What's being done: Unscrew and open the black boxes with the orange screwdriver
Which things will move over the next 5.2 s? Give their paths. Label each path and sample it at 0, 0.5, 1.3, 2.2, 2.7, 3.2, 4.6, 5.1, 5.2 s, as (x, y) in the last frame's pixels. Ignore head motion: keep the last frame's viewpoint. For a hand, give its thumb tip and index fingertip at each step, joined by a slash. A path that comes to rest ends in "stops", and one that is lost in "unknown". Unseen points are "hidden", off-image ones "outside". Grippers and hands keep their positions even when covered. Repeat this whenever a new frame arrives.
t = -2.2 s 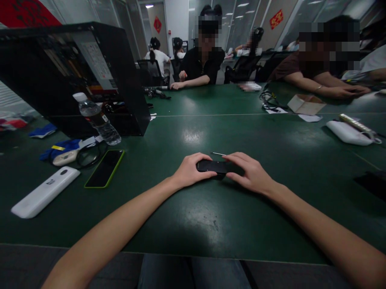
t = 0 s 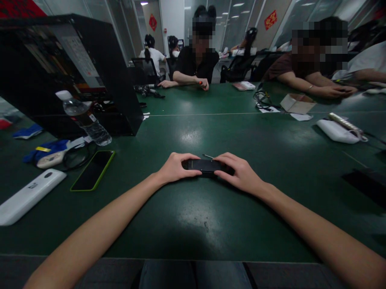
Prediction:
flat black box lid: (207, 165) (207, 165) (207, 164) (207, 166) (207, 166) (207, 165) (205, 156) stops
left hand: (201, 174)/(200, 161) (201, 173)/(200, 161) (201, 172)/(200, 160) (201, 172)/(200, 160) (201, 173)/(200, 160) (199, 169)/(201, 159) (193, 154)/(194, 158) (193, 154)/(190, 162) (193, 155)/(190, 163)
right hand: (215, 172)/(212, 161) (215, 172)/(212, 161) (215, 172)/(213, 161) (215, 172)/(213, 161) (215, 172)/(212, 161) (216, 170)/(213, 161) (219, 160)/(214, 162) stops

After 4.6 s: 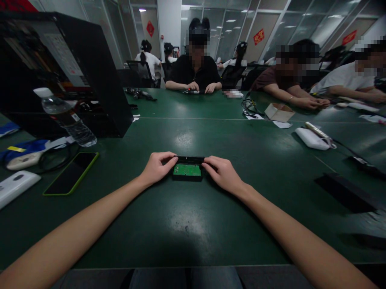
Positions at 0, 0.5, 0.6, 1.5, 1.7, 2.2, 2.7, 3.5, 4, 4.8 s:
black box with green circuit board: (188, 172) (188, 172) (188, 172) (188, 172) (188, 172) (184, 175) (189, 176) (298, 153) (303, 159) (303, 159)
flat black box lid: (190, 160) (189, 160) (189, 160) (187, 162) (188, 163) (185, 160) (180, 152) (181, 155) (190, 176) (289, 136)
left hand: (178, 158)/(179, 162) (178, 158)/(176, 166) (178, 159)/(176, 167) (176, 162)/(178, 164) (175, 163)/(177, 165) (176, 160)/(178, 165) (171, 151)/(172, 156) (172, 152)/(174, 158) (184, 172)/(192, 171) (184, 167)/(190, 164)
right hand: (203, 165)/(200, 166) (203, 165)/(198, 165) (203, 165)/(199, 165) (202, 168)/(200, 170) (202, 169)/(198, 169) (199, 173)/(197, 157) (194, 184)/(189, 163) (282, 142)/(298, 150) (199, 177)/(186, 170) (281, 143)/(284, 136)

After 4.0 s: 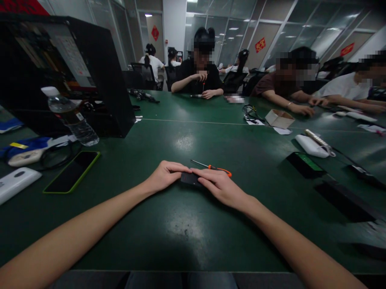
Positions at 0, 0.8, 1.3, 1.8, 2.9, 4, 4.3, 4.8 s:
flat black box lid: (192, 179) (290, 142) hidden hidden (302, 156) (308, 163) stops
black box: (344, 201) (344, 201) (344, 201) (344, 201) (344, 201) (311, 204) (241, 208) (188, 191)
right hand: (200, 180)/(188, 173) (282, 149)/(285, 142) unknown

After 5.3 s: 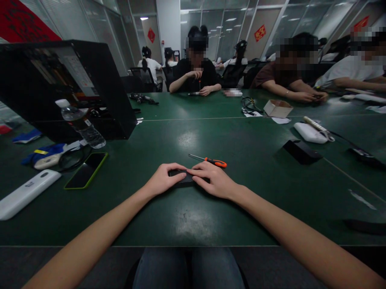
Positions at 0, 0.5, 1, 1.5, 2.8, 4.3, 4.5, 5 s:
black box: (186, 177) (189, 172) (188, 173) (188, 173) (188, 173) (188, 173) (188, 173) (190, 166)
smartphone in green case: (86, 170) (86, 170) (89, 165) (92, 161) (89, 164) (91, 166) (87, 168) (87, 168)
left hand: (186, 174)/(189, 171) (139, 155)/(134, 149) unknown
right hand: (194, 179)/(184, 172) (196, 177)/(189, 166) (196, 178)/(188, 167) (196, 179)/(188, 167) (197, 179)/(188, 168) (197, 180)/(189, 169) (197, 177)/(190, 167) (199, 177)/(195, 166)

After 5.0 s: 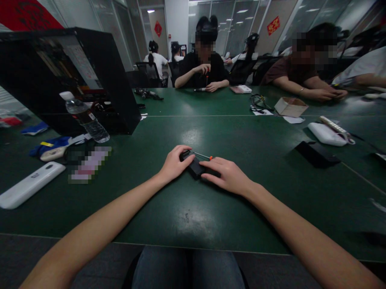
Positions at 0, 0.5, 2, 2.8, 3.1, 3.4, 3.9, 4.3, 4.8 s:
orange-handled screwdriver: (211, 158) (213, 159) (198, 144) (201, 142) (202, 142) (203, 145) (202, 144) (195, 137) (193, 140)
left hand: (194, 155)/(193, 150) (200, 175)/(197, 151) (200, 174)/(200, 161) (198, 171)/(198, 159) (199, 172)/(199, 160) (199, 172)/(197, 150) stops
right hand: (204, 176)/(199, 165) (213, 163)/(212, 155) (194, 138)/(189, 136) (198, 141)/(184, 135) (196, 140)/(187, 136) (192, 142)/(189, 140) (199, 142)/(189, 141) (194, 134)/(188, 135) (189, 137)/(186, 138)

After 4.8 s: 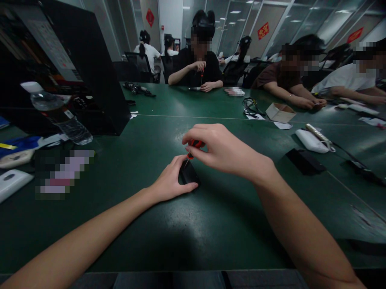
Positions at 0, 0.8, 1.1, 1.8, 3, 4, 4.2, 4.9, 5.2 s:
orange-handled screwdriver: (192, 151) (193, 153) (194, 154) (211, 174) (217, 173) (204, 173) (206, 175) hidden hidden
black box: (188, 173) (186, 172) (186, 174) (184, 185) (185, 181) stops
left hand: (198, 185)/(192, 157) (195, 181)/(190, 156) (195, 184)/(191, 160) (193, 199)/(188, 178) (195, 191)/(188, 175) (194, 189)/(190, 173) (195, 190)/(193, 174) (195, 191)/(192, 174) (193, 191)/(190, 173)
right hand: (188, 148)/(183, 148) (184, 150)/(185, 149) (195, 154)/(183, 154) (219, 176)/(224, 181) (211, 178)/(220, 174) (197, 180)/(203, 176) (204, 180)/(199, 171) (203, 180)/(192, 172) (202, 180)/(192, 171)

